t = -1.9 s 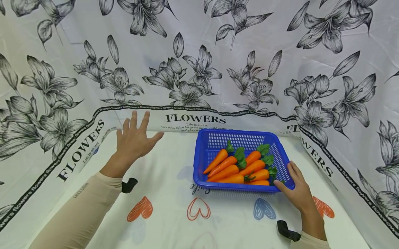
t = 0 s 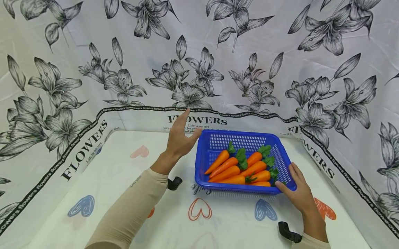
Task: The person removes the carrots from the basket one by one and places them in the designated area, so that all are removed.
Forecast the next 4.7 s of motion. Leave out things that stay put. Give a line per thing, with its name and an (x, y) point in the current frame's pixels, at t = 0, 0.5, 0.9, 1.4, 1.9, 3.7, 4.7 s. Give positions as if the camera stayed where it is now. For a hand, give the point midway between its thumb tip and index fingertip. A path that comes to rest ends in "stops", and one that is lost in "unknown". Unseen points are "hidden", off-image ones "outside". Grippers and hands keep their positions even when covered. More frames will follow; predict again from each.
orange toy carrot with green leaves: (219, 160) (219, 160) (219, 160) (219, 160) (219, 160) hidden (227, 156)
left hand: (190, 118) (204, 116) (209, 117) (216, 122) (219, 132) unknown

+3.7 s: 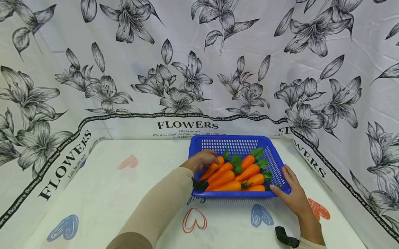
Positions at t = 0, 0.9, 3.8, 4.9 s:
orange toy carrot with green leaves: hidden (220, 162) (236, 166) (236, 166)
orange toy carrot with green leaves: (221, 172) (221, 172) (217, 171) (218, 155)

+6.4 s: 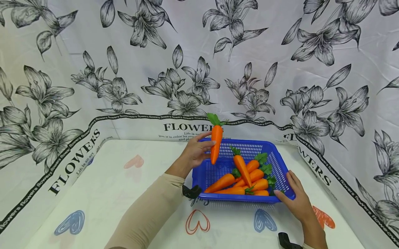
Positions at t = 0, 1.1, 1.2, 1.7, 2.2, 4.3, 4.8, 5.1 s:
orange toy carrot with green leaves: (216, 142) (190, 140) (188, 141) (183, 146) (181, 152) hidden hidden hidden
left hand: (210, 137) (184, 134) (182, 135) (176, 140) (174, 147) unknown

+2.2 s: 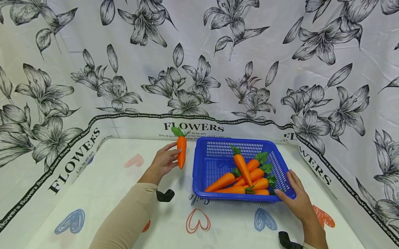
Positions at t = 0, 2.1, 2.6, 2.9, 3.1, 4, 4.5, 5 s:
orange toy carrot with green leaves: (181, 151) hidden hidden hidden (180, 164) stops

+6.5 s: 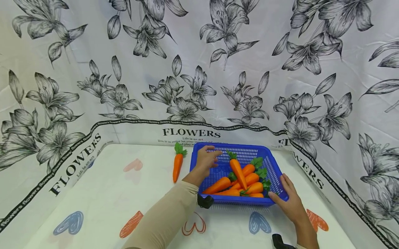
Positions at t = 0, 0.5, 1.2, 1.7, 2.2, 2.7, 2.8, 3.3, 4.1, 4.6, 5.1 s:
orange toy carrot with green leaves: (238, 172) (238, 172) (238, 172) (239, 175) (240, 175) (241, 174) (242, 174) (242, 175) (236, 168) (237, 162) (234, 157)
left hand: (215, 150) (221, 151) (228, 154) (232, 158) (233, 164) (235, 166) (236, 166) (237, 167) (231, 155) (232, 150) (228, 145)

